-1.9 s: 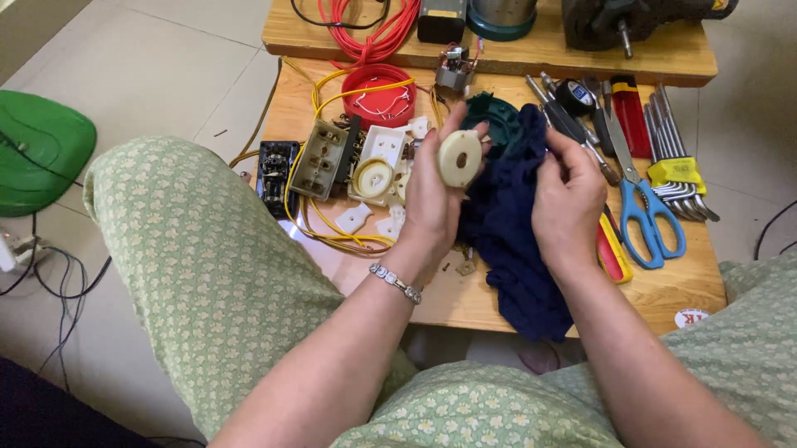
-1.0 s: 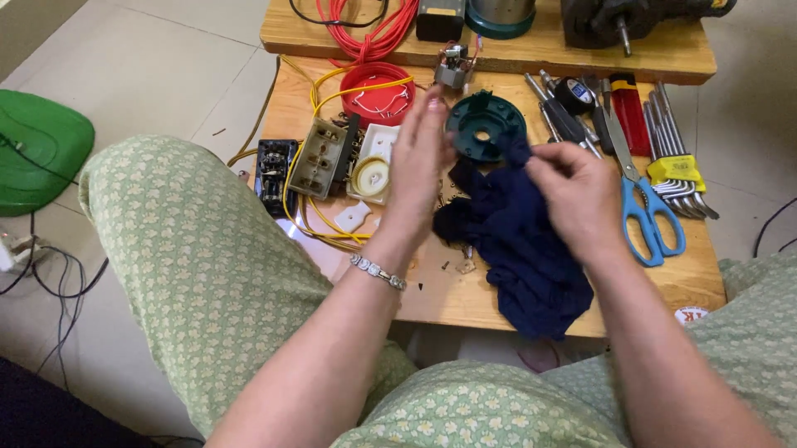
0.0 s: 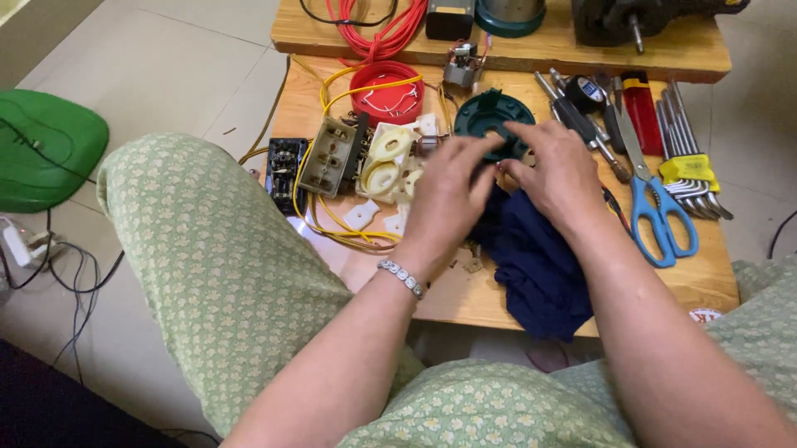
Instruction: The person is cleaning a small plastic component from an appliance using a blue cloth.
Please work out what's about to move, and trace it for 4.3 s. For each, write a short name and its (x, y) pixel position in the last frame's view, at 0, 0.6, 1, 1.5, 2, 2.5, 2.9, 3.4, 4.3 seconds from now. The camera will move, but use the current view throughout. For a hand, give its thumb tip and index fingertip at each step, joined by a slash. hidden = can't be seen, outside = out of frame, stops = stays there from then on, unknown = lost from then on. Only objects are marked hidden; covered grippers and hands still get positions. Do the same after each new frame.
navy blue cloth: (530, 259) (530, 259) (530, 259) (530, 247) (523, 235) (529, 239) (549, 232) (548, 253) (555, 257)
dark green round plastic housing: (494, 126) (518, 128) (490, 143) (465, 127) (480, 141) (488, 146) (492, 151) (506, 193) (509, 206)
left hand: (492, 170)/(504, 141) (476, 153)/(473, 146) (472, 148)/(463, 136) (434, 130)/(440, 114) (459, 137)/(462, 133) (460, 136)/(466, 134) (458, 134)/(470, 129) (485, 163)/(488, 172) (493, 139)/(466, 195)
right hand: (507, 165)/(508, 127) (537, 139)/(539, 128) (507, 177)/(509, 155) (544, 199)/(548, 185) (513, 174)/(522, 139) (540, 151)/(544, 148) (587, 139)/(585, 115) (554, 171)/(547, 154) (544, 148)/(550, 182)

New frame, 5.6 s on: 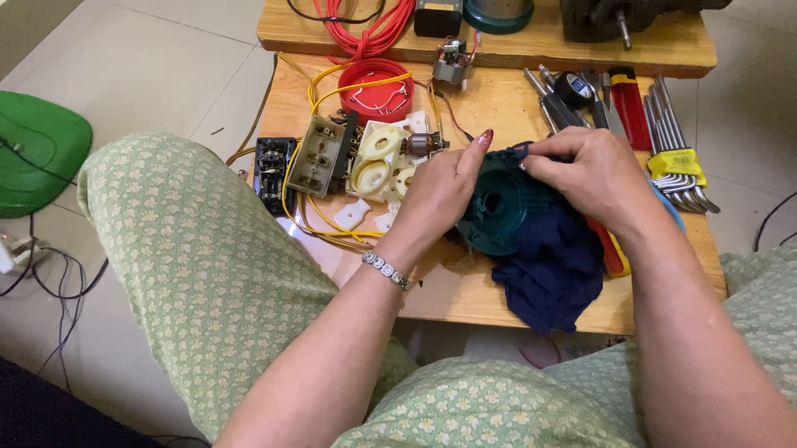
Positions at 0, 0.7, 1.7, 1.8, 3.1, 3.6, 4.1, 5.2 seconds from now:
navy blue cloth: (549, 255) (554, 255) (550, 256) (550, 256) (543, 248) (542, 236) (522, 234) (526, 240)
dark green round plastic housing: (499, 203) (498, 203) (499, 207) (500, 206) (493, 170) (513, 140) (505, 120) (526, 131)
left hand: (485, 140)/(463, 195) (480, 137)/(452, 197) (487, 143)/(462, 199) (490, 144)/(469, 193) (458, 114)/(472, 166) (458, 119)/(478, 126) (454, 119)/(466, 110) (501, 129)/(499, 124)
right hand: (531, 166)/(533, 152) (547, 181)/(550, 170) (540, 184)/(539, 175) (541, 182)/(540, 172) (538, 167)/(533, 158) (563, 135)/(558, 138) (553, 143)/(550, 144) (520, 160)/(522, 137)

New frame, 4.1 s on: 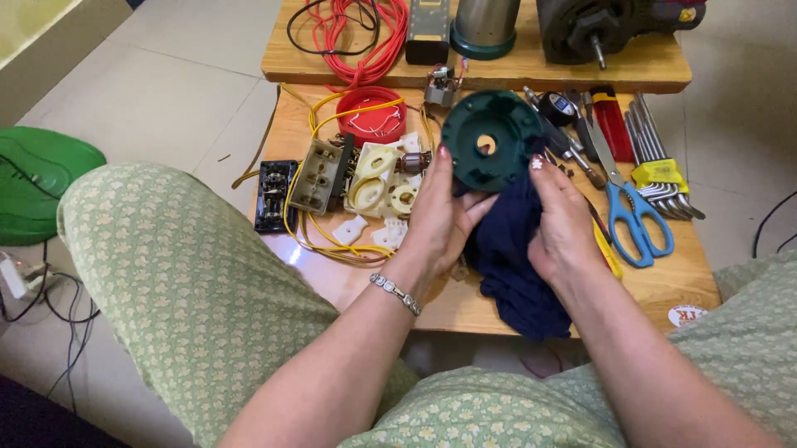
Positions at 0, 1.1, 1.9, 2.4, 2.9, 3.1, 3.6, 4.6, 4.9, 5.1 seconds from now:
navy blue cloth: (513, 249) (515, 255) (513, 256) (510, 261) (506, 261) (504, 259) (503, 245) (510, 270) stops
dark green round plastic housing: (491, 141) (511, 151) (510, 153) (504, 148) (502, 147) (504, 153) (486, 155) (496, 158) (499, 153) (502, 151)
left hand: (441, 142)/(453, 132) (485, 150)/(485, 145) (485, 152)/(488, 148) (475, 146)/(482, 149) (472, 152)/(479, 142) (469, 150)/(476, 141) (440, 144)/(467, 150) (448, 135)/(474, 145) (454, 137)/(474, 137) (469, 151)/(472, 128)
right hand: (537, 161)/(535, 162) (506, 179)/(507, 156) (513, 175)/(515, 163) (490, 185)/(483, 169) (499, 179)/(507, 166) (496, 180)/(505, 186) (504, 175)/(511, 164) (506, 193)/(494, 189) (517, 174)/(512, 167) (490, 187)/(499, 177)

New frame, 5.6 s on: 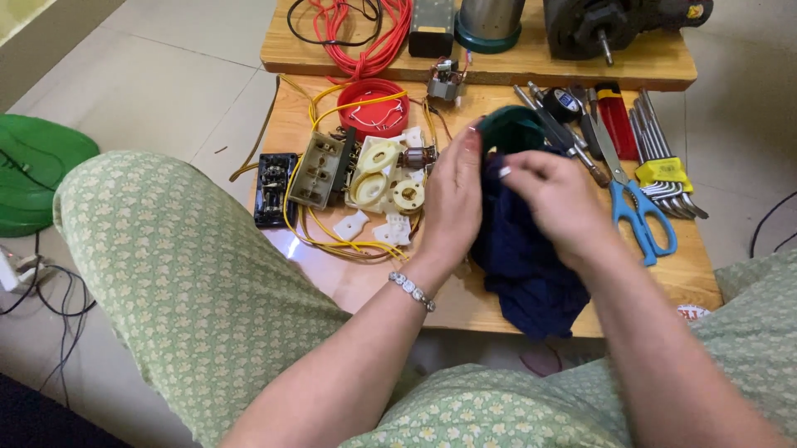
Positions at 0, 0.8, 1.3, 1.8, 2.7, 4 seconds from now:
navy blue cloth: (521, 253) (509, 249) (543, 259) (510, 264) (544, 261) (516, 242)
dark green round plastic housing: (508, 141) (469, 155) (529, 180) (479, 155) (506, 178) (483, 161)
left hand: (475, 135)/(482, 121) (457, 166)/(457, 150) (498, 167)/(497, 153) (473, 181)/(474, 174) (435, 125)/(508, 153) (487, 137)/(477, 115)
right hand: (504, 177)/(497, 168) (488, 184)/(491, 142) (561, 123)/(560, 126) (470, 184)/(468, 161) (553, 126)/(545, 154) (508, 123)/(507, 116)

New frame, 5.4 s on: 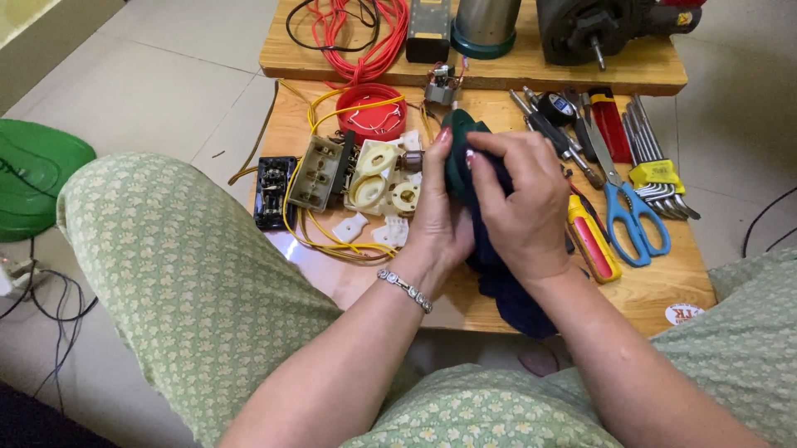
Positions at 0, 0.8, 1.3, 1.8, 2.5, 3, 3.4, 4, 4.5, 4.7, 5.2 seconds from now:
navy blue cloth: (496, 249) (485, 250) (522, 238) (538, 225) (517, 255) (523, 259) (523, 259) (523, 259) (533, 248) (532, 248) (509, 216)
dark green round plastic housing: (462, 152) (444, 138) (481, 168) (467, 146) (484, 129) (490, 138) (495, 142) stops
left hand: (441, 129)/(469, 144) (404, 101)/(447, 115) (446, 130)/(480, 137) (407, 140)/(455, 132) (445, 157)/(453, 153) (414, 154)/(448, 150) (388, 141)/(462, 118) (374, 141)/(441, 115) (393, 143)/(464, 116) (403, 138)/(469, 120) (396, 134)/(435, 120)
right hand: (472, 156)/(469, 138) (460, 187)/(459, 173) (515, 131)/(510, 116) (584, 130)/(580, 107) (503, 177)/(524, 139) (497, 178)/(503, 154) (508, 172)/(511, 155) (534, 165)/(559, 129) (561, 203)/(568, 207) (550, 162)/(543, 164) (471, 208)/(459, 192)

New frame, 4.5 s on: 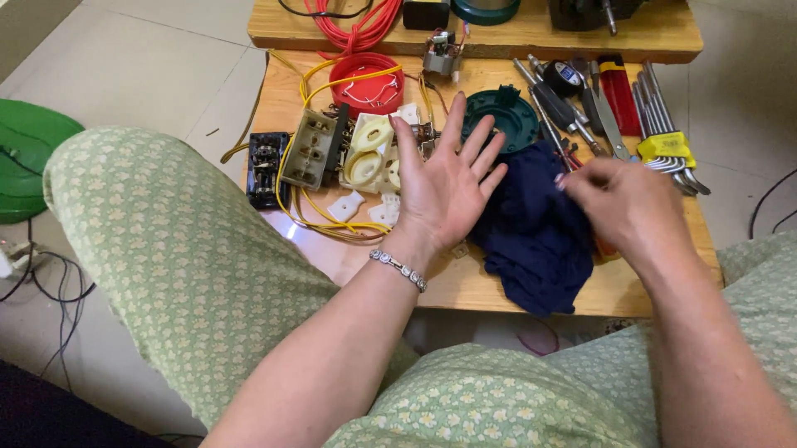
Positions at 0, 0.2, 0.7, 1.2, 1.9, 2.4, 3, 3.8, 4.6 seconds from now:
navy blue cloth: (536, 230) (534, 230) (511, 197) (510, 229) (513, 249) (513, 222) (544, 188) (536, 171) (522, 213)
left hand: (390, 121)/(465, 93) (400, 115)/(470, 97) (392, 111)/(434, 97) (372, 113)/(456, 91) (517, 169)/(515, 112) (474, 143)/(472, 130) (487, 144)/(483, 113) (472, 126)/(492, 142) (481, 196)/(520, 147)
right hand: (565, 184)/(572, 188) (554, 140)/(547, 143) (471, 189)/(459, 173) (534, 173)/(538, 145) (528, 156)/(531, 147) (631, 128)/(634, 98) (605, 155)/(609, 150) (607, 148)/(598, 120) (556, 216)/(548, 183)

